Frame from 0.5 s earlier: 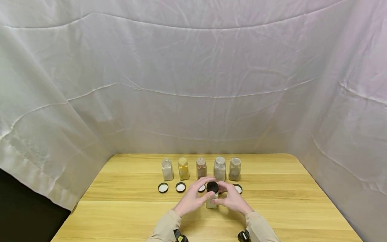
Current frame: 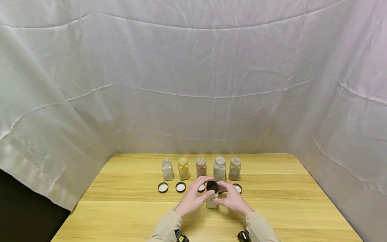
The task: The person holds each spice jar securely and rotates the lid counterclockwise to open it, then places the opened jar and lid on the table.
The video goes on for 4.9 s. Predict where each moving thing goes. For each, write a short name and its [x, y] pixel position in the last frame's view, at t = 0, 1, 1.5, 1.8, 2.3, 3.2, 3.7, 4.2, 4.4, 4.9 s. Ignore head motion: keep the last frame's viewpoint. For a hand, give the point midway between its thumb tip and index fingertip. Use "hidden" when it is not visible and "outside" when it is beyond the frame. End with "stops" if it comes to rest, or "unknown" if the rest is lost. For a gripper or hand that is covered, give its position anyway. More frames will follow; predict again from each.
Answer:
glass spice jar with pale greenish powder: [212, 200] [212, 200] [212, 200] [212, 200] [212, 200] [215, 198] [221, 199] [236, 202] [243, 201] [253, 194]
black jar lid with white liner: [212, 187] [212, 187] [212, 187] [212, 187] [213, 187] [205, 182] [208, 185] [212, 192] [214, 195] [223, 199]
left hand: [217, 185] [217, 186] [217, 186] [217, 186] [218, 186] [210, 179] [212, 185] [218, 193] [220, 196] [227, 201]
right hand: [211, 194] [211, 193] [211, 193] [212, 193] [211, 194] [214, 194] [219, 196] [237, 200] [243, 199] [254, 192]

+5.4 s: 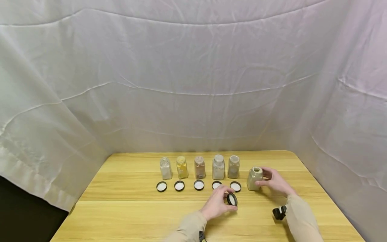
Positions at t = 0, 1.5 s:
glass spice jar with pale greenish powder: [255, 179] [252, 170]
black jar lid with white liner: [232, 200] [254, 191]
left hand: [237, 200] [256, 189]
right hand: [255, 176] [264, 171]

